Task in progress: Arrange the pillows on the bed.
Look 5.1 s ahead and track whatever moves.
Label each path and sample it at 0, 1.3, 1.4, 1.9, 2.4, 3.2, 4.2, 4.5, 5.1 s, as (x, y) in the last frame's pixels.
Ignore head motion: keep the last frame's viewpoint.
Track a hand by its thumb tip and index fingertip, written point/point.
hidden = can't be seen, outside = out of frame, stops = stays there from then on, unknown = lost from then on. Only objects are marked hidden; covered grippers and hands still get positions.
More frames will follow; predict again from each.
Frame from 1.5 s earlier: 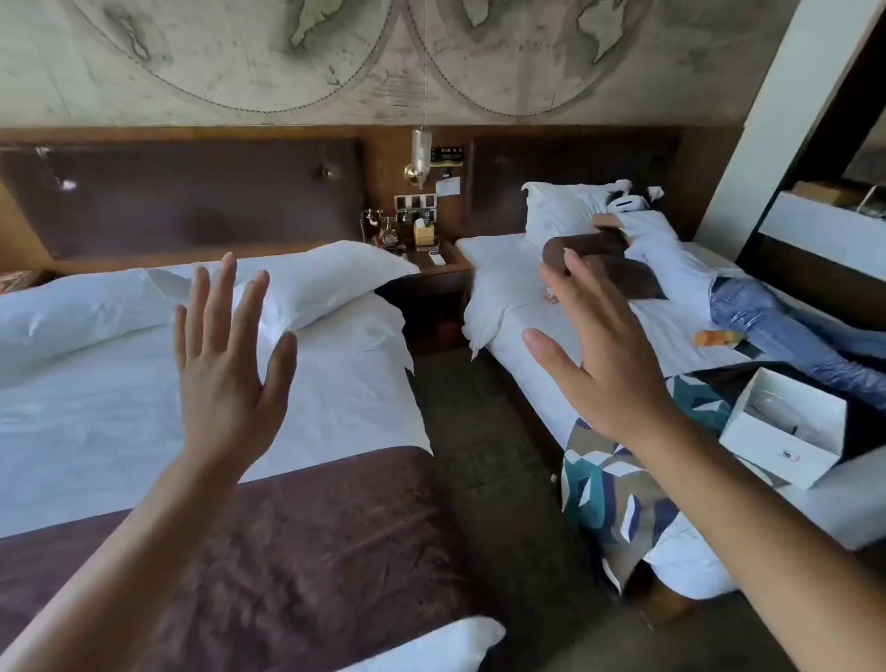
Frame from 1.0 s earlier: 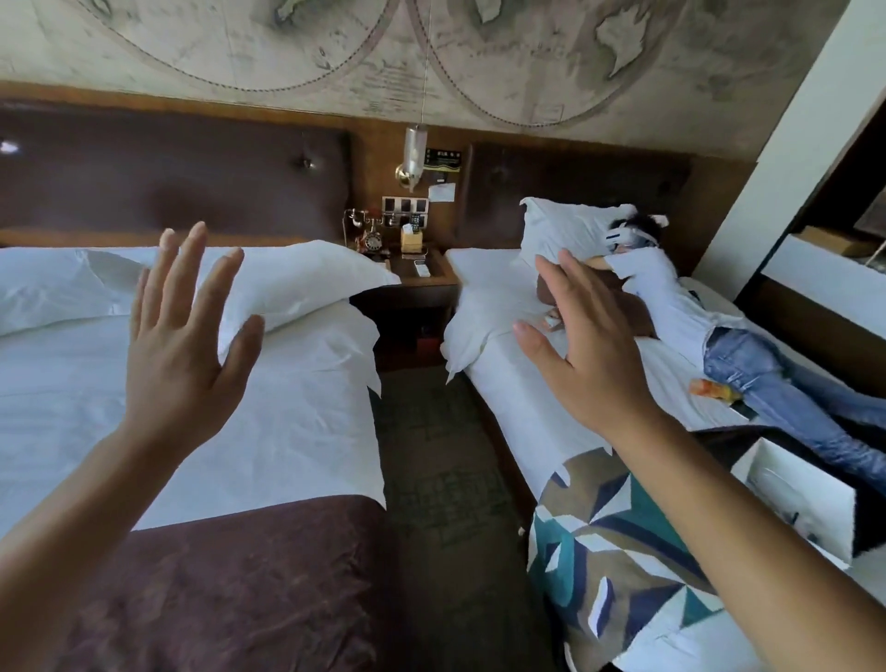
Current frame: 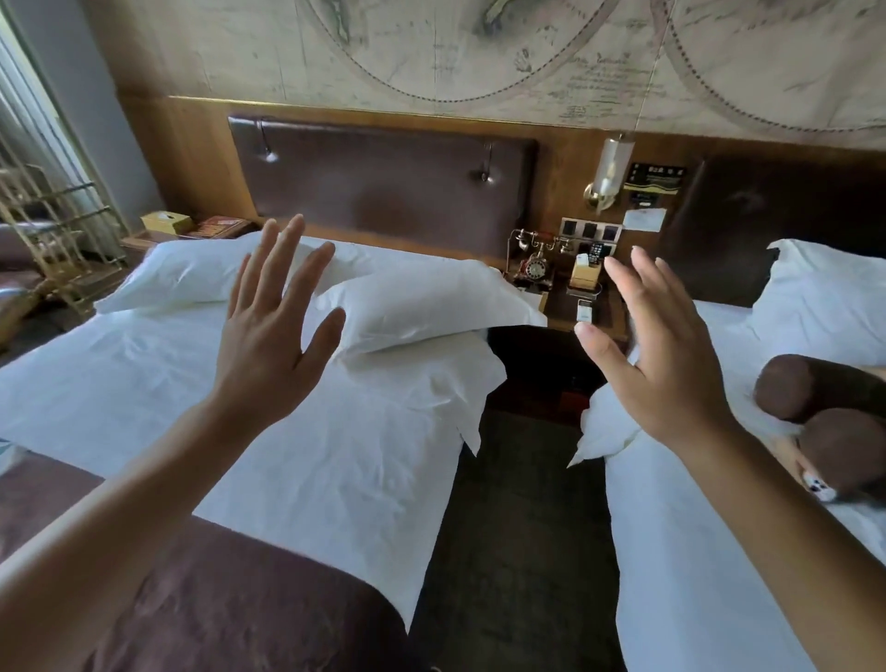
white pillow: (422, 301) (422, 301) (422, 301) (422, 301) (422, 301) (429, 307) (419, 284) (418, 279) (420, 274)
left hand: (336, 304)/(324, 247) (459, 188)/(449, 165) (457, 192)/(447, 171) (448, 229)/(433, 215) (452, 257)/(434, 237) (447, 298)/(433, 291) (427, 265)/(424, 271) (444, 261)/(425, 252) (436, 257)/(423, 240)
right hand: (587, 323)/(610, 262) (562, 193)/(569, 173) (555, 194)/(561, 176) (513, 218)/(517, 203) (499, 238)/(501, 226) (497, 295)/(507, 286) (497, 282)/(497, 258) (494, 266)/(484, 242) (477, 246)/(468, 226)

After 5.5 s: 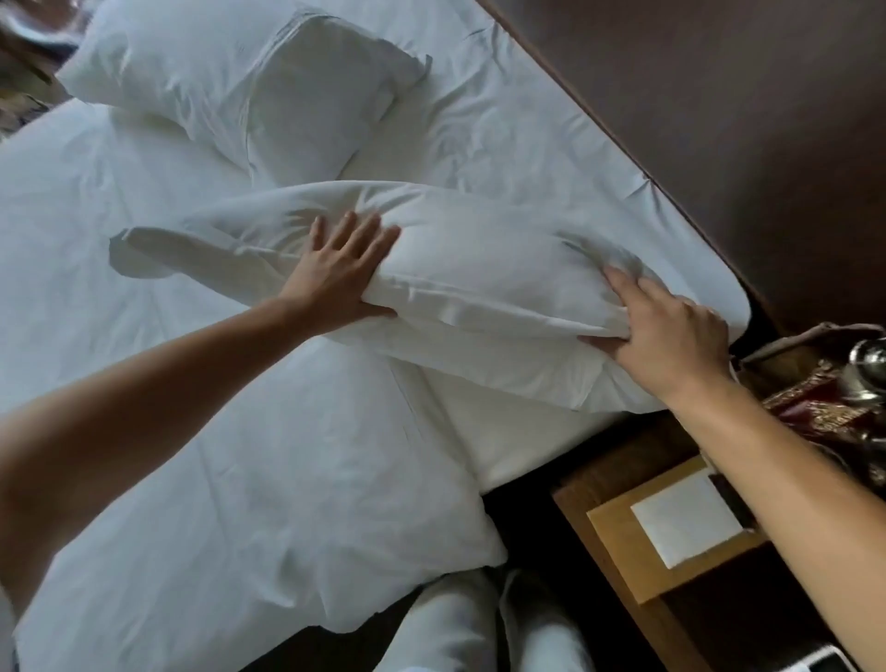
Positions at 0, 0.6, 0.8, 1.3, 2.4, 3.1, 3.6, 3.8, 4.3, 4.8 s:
white pillow: (429, 284) (517, 234) (573, 251) (565, 262) (636, 229) (629, 224) (639, 207) (640, 241) (629, 260) (631, 254)
left hand: (396, 314)/(389, 223) (482, 136)/(512, 112) (546, 185)/(581, 136) (608, 249)/(652, 167) (686, 124)/(709, 100) (694, 171)/(709, 146) (682, 79)/(683, 73) (696, 130)/(705, 119) (727, 213)/(746, 155) (768, 119)/(810, 26)
right hand: (579, 338)/(608, 265) (727, 265)/(777, 284) (745, 311)/(777, 306) (676, 285)/(765, 216) (853, 316)/outside outside outside outside (847, 309)/outside outside

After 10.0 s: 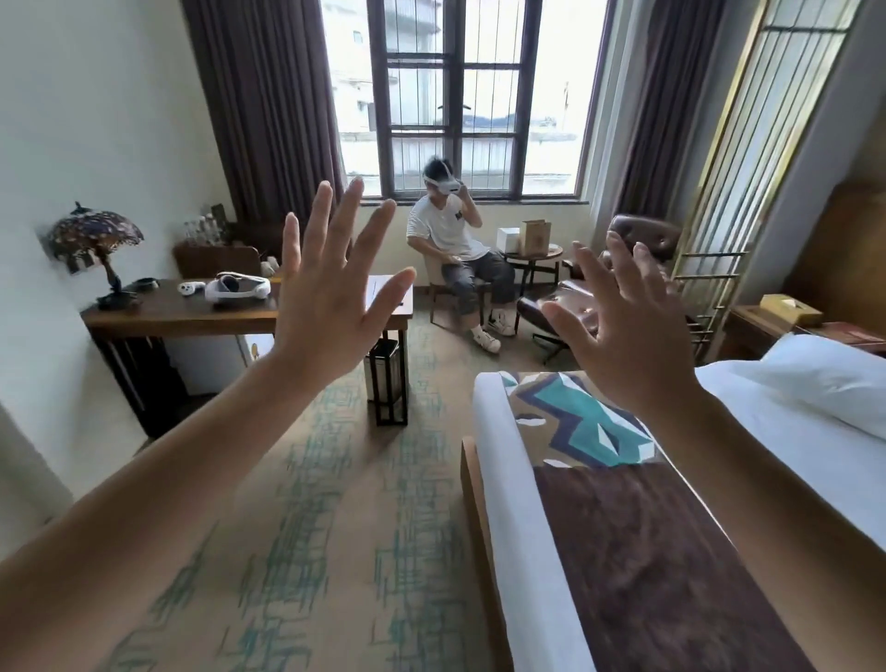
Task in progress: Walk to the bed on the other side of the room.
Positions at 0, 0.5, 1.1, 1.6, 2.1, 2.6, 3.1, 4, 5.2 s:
left hand: (405, 266)/(384, 201) (414, 205)/(405, 166) (430, 168)/(430, 143) (482, 158)/(483, 139) (507, 166)/(511, 149) (517, 159)/(523, 146) (566, 165)/(575, 153) (655, 161)/(668, 147) (793, 187)/(813, 176)
right hand: (553, 302)/(580, 249) (522, 221)/(547, 189) (492, 184)/(517, 166) (529, 168)/(549, 153) (546, 171)/(565, 161) (545, 169)/(562, 161) (596, 169)/(615, 160) (667, 167)/(687, 157) (796, 202)/(824, 196)

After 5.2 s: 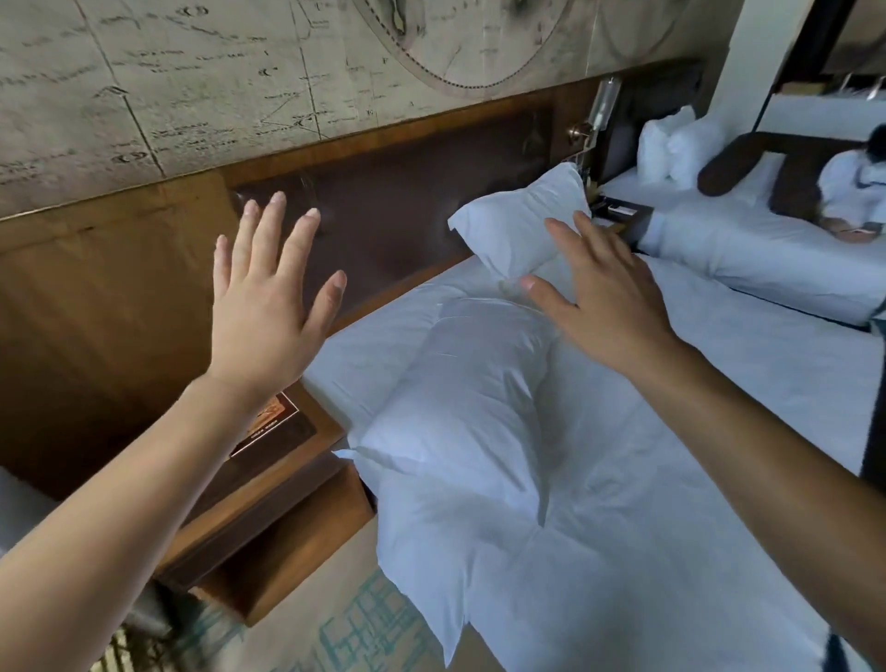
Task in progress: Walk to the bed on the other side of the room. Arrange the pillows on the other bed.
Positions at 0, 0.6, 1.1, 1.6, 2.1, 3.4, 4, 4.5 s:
white pillow: (464, 402) (464, 402) (464, 402) (464, 402) (464, 402) (461, 370) (411, 321) (384, 317)
left hand: (332, 269)/(304, 210) (397, 211)/(393, 175) (493, 217)/(498, 187) (518, 233)/(539, 211) (548, 321)/(574, 322) (517, 373)/(490, 367) (406, 309)/(392, 318) (357, 321)/(354, 311)
right hand: (530, 276)/(553, 220) (516, 229)/(544, 199) (587, 216)/(620, 196) (568, 267)/(620, 258) (581, 349)/(628, 369) (493, 402)/(493, 415) (359, 349)/(369, 357) (322, 342)/(330, 351)

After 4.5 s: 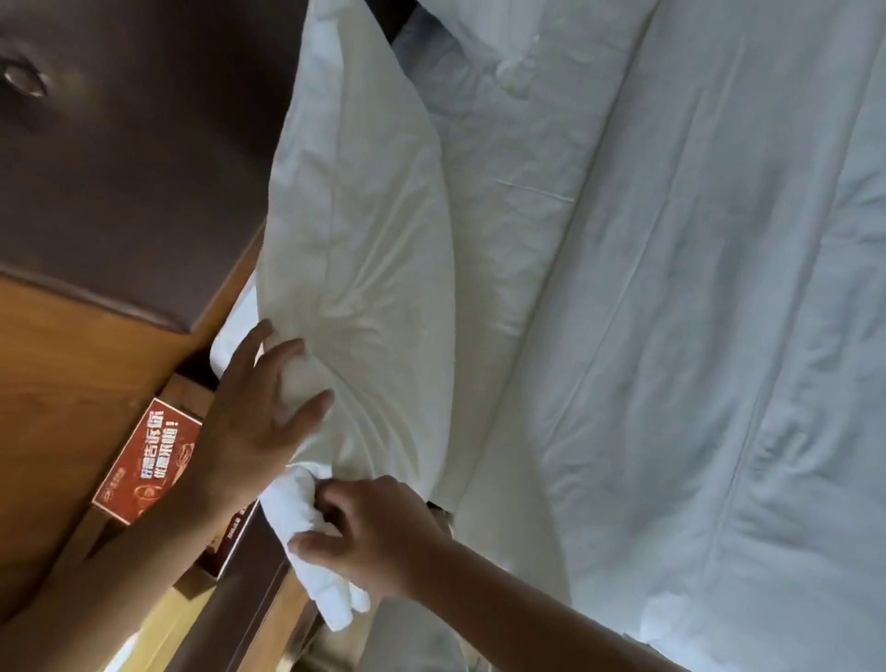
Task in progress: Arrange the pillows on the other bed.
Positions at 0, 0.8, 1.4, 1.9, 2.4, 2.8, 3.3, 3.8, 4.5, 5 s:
white pillow: (360, 291) (320, 325) (324, 318) (333, 311) (252, 280) (226, 252) (222, 256) (210, 254) (188, 236) (197, 252)
left hand: (331, 392)/(304, 349) (296, 486)/(260, 421) (262, 463)/(262, 415) (264, 460)/(272, 406) (77, 346)/(119, 304) (50, 317)/(42, 261) (76, 300)/(78, 283) (42, 323)/(39, 311) (51, 370)/outside (51, 362)/outside
right hand: (289, 539)/(318, 527) (304, 321)/(332, 292) (285, 242)/(364, 202) (311, 217)/(336, 219) (299, 119)/(298, 127) (259, 142)/(275, 154) (224, 103)/(298, 114) (233, 100)/(240, 115) (196, 80)/(257, 36) (214, 139)/(276, 113)

